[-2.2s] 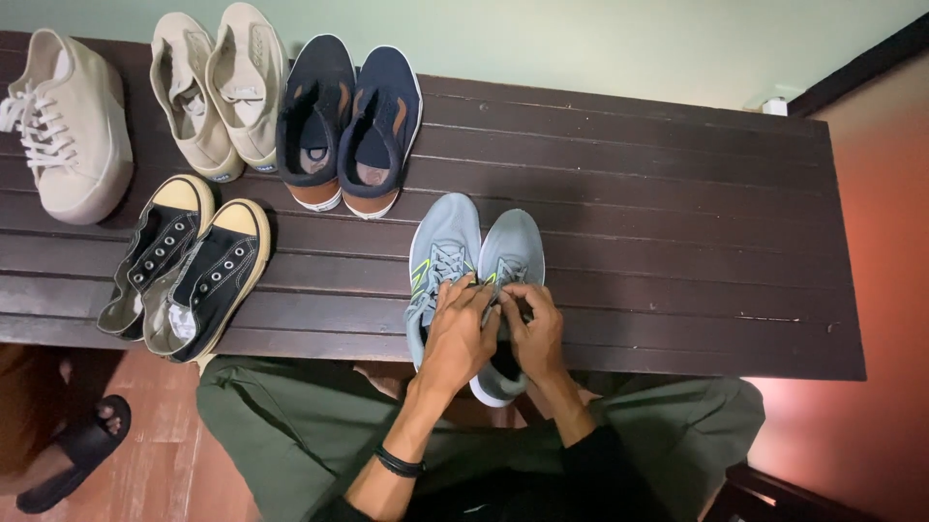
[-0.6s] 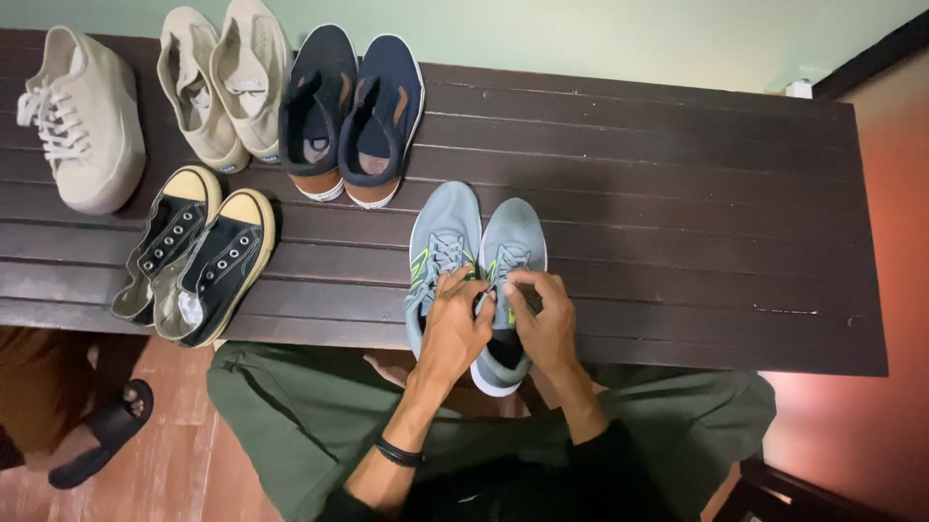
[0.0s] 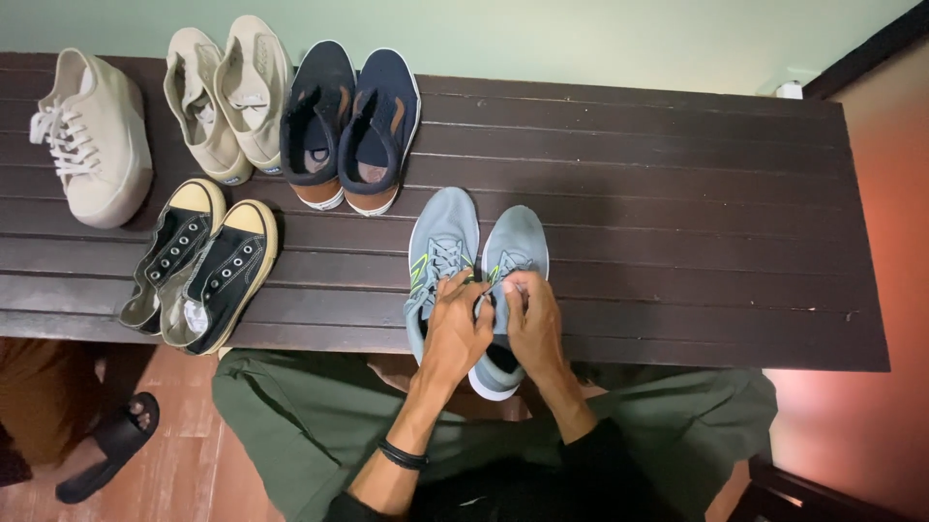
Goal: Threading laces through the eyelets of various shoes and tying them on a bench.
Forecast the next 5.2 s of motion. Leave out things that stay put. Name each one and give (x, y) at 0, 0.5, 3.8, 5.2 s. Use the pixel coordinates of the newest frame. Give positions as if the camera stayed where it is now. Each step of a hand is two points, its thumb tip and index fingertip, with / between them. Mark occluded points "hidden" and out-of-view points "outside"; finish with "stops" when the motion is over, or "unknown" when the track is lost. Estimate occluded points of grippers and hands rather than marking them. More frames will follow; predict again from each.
right hand: (508, 282)/(505, 280) (551, 268)/(544, 268) unknown

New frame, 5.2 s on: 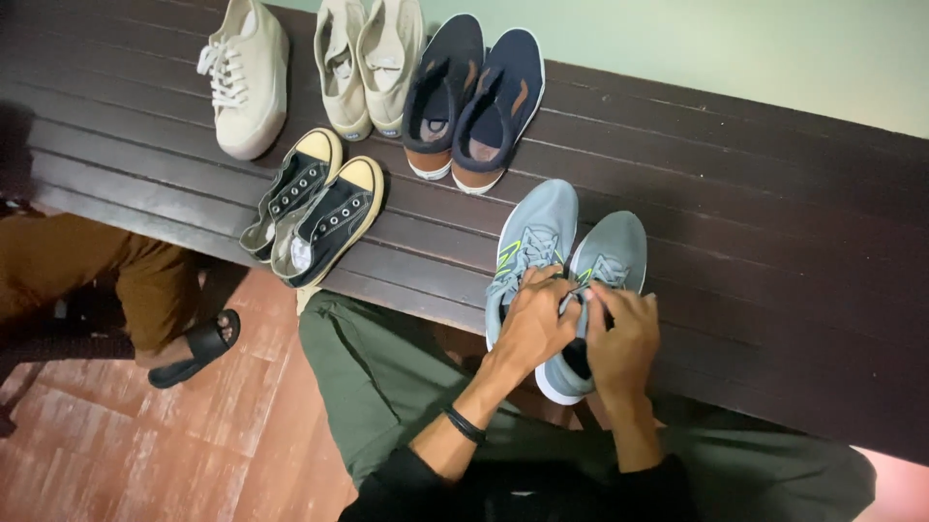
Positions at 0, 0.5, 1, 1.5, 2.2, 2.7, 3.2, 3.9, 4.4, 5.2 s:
grey shoelace: (602, 276) (609, 282) (621, 284) (613, 283) (622, 283) (623, 282) (647, 303) (661, 303) (653, 298) (673, 310)
left hand: (577, 302)/(576, 290) (575, 303)/(576, 291) (574, 301)/(575, 290) (574, 302)/(576, 294) (581, 301)/(578, 287) (581, 303)/(573, 302) (578, 298)/(572, 290) (582, 312)/(605, 298) (593, 359)/(599, 350) (642, 425)/(623, 427)
right hand: (587, 295)/(591, 285) (628, 293)/(644, 274) (682, 287)/(684, 289) (597, 300)/(598, 295) (591, 305)/(593, 300) (595, 304)/(590, 302) (674, 305)/(712, 286) (613, 321)/(631, 309) (632, 327)/(632, 322) (647, 330)/(648, 329)

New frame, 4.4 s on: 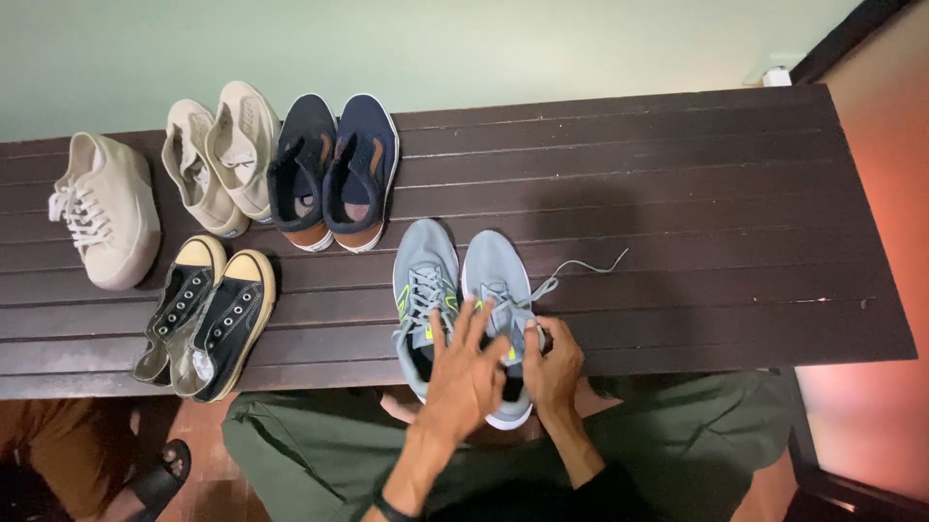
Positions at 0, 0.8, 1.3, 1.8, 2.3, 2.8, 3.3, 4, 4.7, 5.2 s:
grey shoelace: (534, 294) (539, 303) (513, 310) (510, 368) (511, 368) (510, 297) (502, 295) (481, 292) stops
left hand: (500, 368)/(505, 358) (542, 418)/(529, 425) (556, 465)/(552, 452) (490, 481)/(504, 461) (495, 438)/(482, 441) (515, 329)/(509, 329) (506, 330)/(482, 307) (470, 316)/(470, 327) stops
right hand: (533, 325)/(533, 320) (546, 323)/(548, 322) (538, 324)/(539, 321) (539, 322)/(539, 319) (533, 323)/(535, 320) (537, 321)/(539, 318) (526, 323)/(531, 313) (484, 307)/(484, 305) (494, 303)/(494, 301) (484, 309)/(485, 293)

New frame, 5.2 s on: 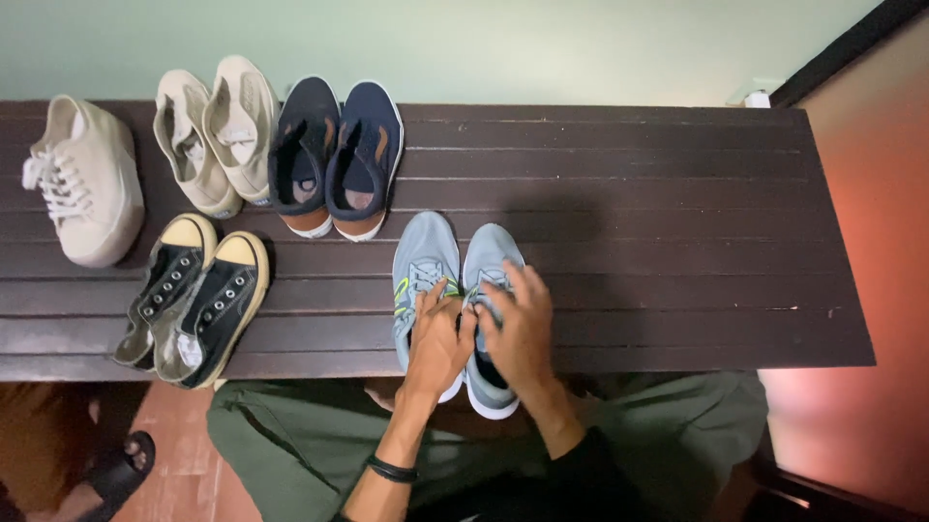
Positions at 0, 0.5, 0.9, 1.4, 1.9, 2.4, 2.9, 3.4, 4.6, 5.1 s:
grey shoelace: (486, 286) (490, 286) (519, 295) (525, 291) (563, 292) (540, 291) (548, 293) (544, 294) (523, 333) (498, 322)
left hand: (469, 309)/(468, 321) (471, 308)/(470, 321) (471, 307)/(470, 317) (470, 306)/(470, 321) (472, 307)/(467, 318) (471, 305)/(469, 311) (487, 318)/(512, 287) (505, 309)/(513, 298) (558, 474)/(513, 481) unknown
right hand: (486, 303)/(488, 287) (496, 305)/(493, 302) (560, 282)/(566, 270) (563, 284)/(564, 285) (490, 307)/(489, 307) (563, 295)/(618, 267) (518, 314)/(522, 316) (534, 319)/(534, 321) (547, 315)/(546, 316) (527, 308)/(529, 313)

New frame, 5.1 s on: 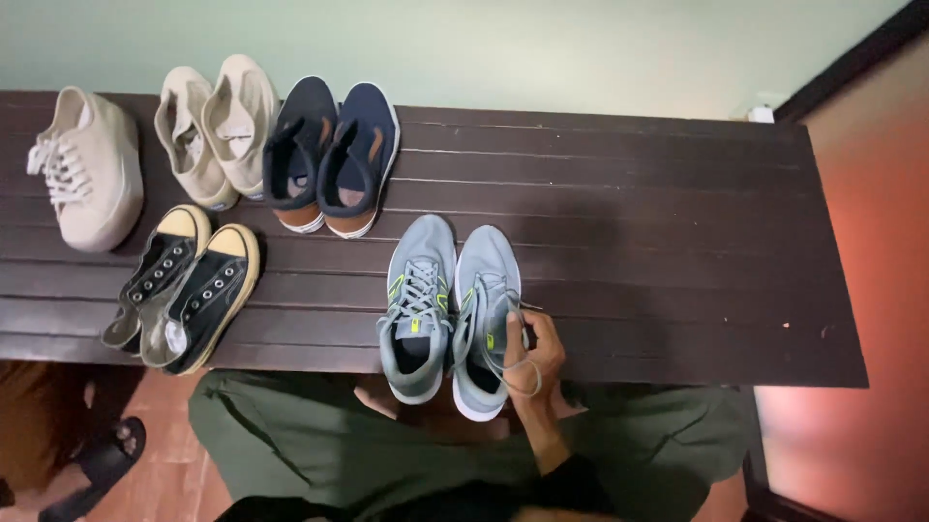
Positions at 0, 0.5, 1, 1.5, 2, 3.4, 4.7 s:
grey shoelace: (485, 326) (485, 326) (507, 312) (486, 325) (495, 311) (440, 291) (365, 284)
right hand: (513, 314)/(515, 319) (513, 316)/(514, 322) (513, 320)/(516, 319) (518, 319)/(518, 320) (513, 317)/(515, 319) (501, 319)/(506, 316) (466, 304)/(467, 293)

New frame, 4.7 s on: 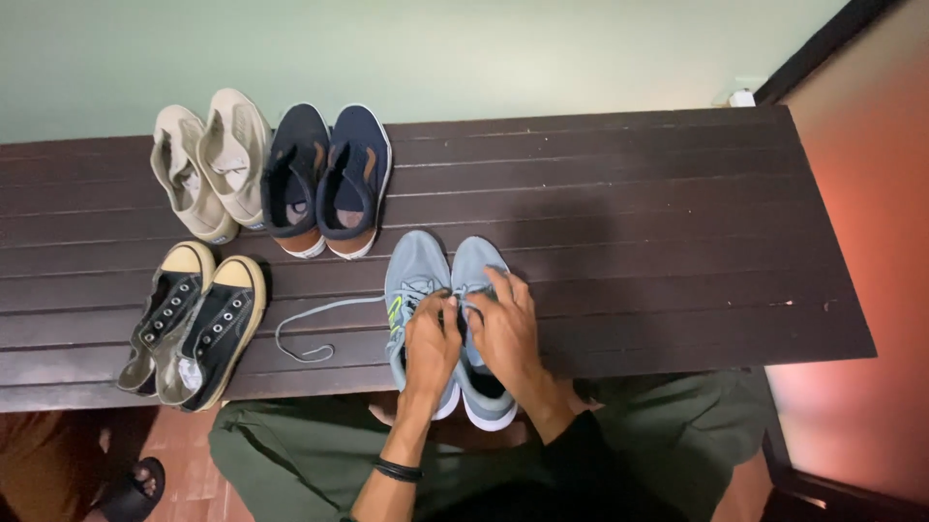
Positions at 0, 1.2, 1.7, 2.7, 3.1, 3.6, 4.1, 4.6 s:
grey shoelace: (370, 300) (366, 303) (461, 293) (482, 294) (480, 294) (461, 294) (399, 292) (411, 293)
left hand: (452, 296)/(456, 310) (462, 300)/(468, 312) (459, 298)/(465, 308) (477, 315)/(474, 323) (481, 310)/(473, 318) (452, 296)/(457, 326) (482, 304)/(468, 300) (471, 309)/(468, 310)
right hand: (471, 310)/(470, 300) (494, 301)/(490, 298) (491, 303)/(491, 290) (509, 296)/(510, 290) (504, 297)/(506, 294) (501, 298)/(501, 295) (504, 300)/(503, 296) (493, 303)/(497, 288)

